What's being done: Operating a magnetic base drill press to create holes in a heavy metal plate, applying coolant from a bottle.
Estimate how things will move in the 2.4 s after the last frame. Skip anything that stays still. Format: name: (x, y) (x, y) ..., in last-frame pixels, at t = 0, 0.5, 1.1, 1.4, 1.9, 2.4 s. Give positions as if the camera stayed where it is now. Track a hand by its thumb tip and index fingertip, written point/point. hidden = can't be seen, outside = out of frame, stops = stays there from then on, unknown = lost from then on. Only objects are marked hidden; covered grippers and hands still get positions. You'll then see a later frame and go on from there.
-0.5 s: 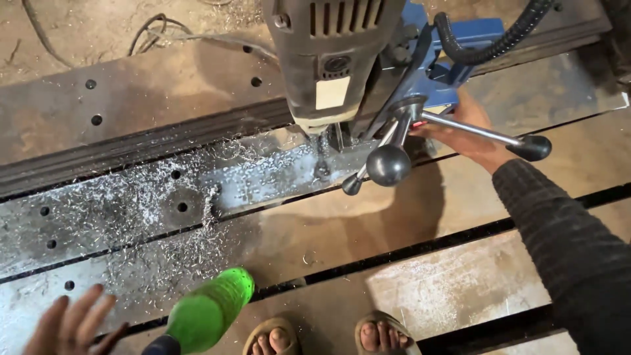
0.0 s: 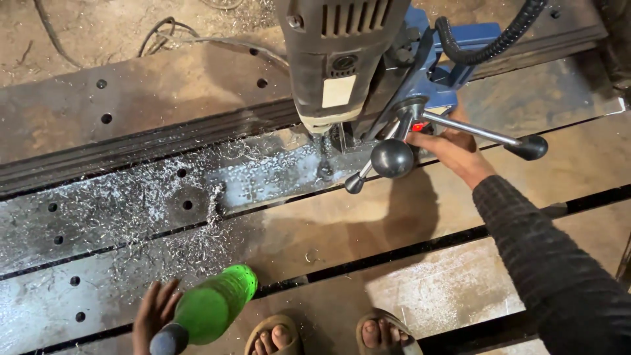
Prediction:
green plastic bottle: (209, 309) (258, 271) (414, 208) (408, 217) (405, 226) (390, 214)
left hand: (148, 296)/(156, 282) (288, 300)/(251, 240) (411, 239)/(400, 180) (406, 251)/(394, 181) (402, 258)/(397, 183) (330, 273)/(306, 194)
right hand: (408, 139)/(420, 109) (423, 140)/(451, 98) (440, 156)/(484, 88) (405, 142)/(428, 91) (408, 142)/(426, 104) (396, 139)/(419, 95)

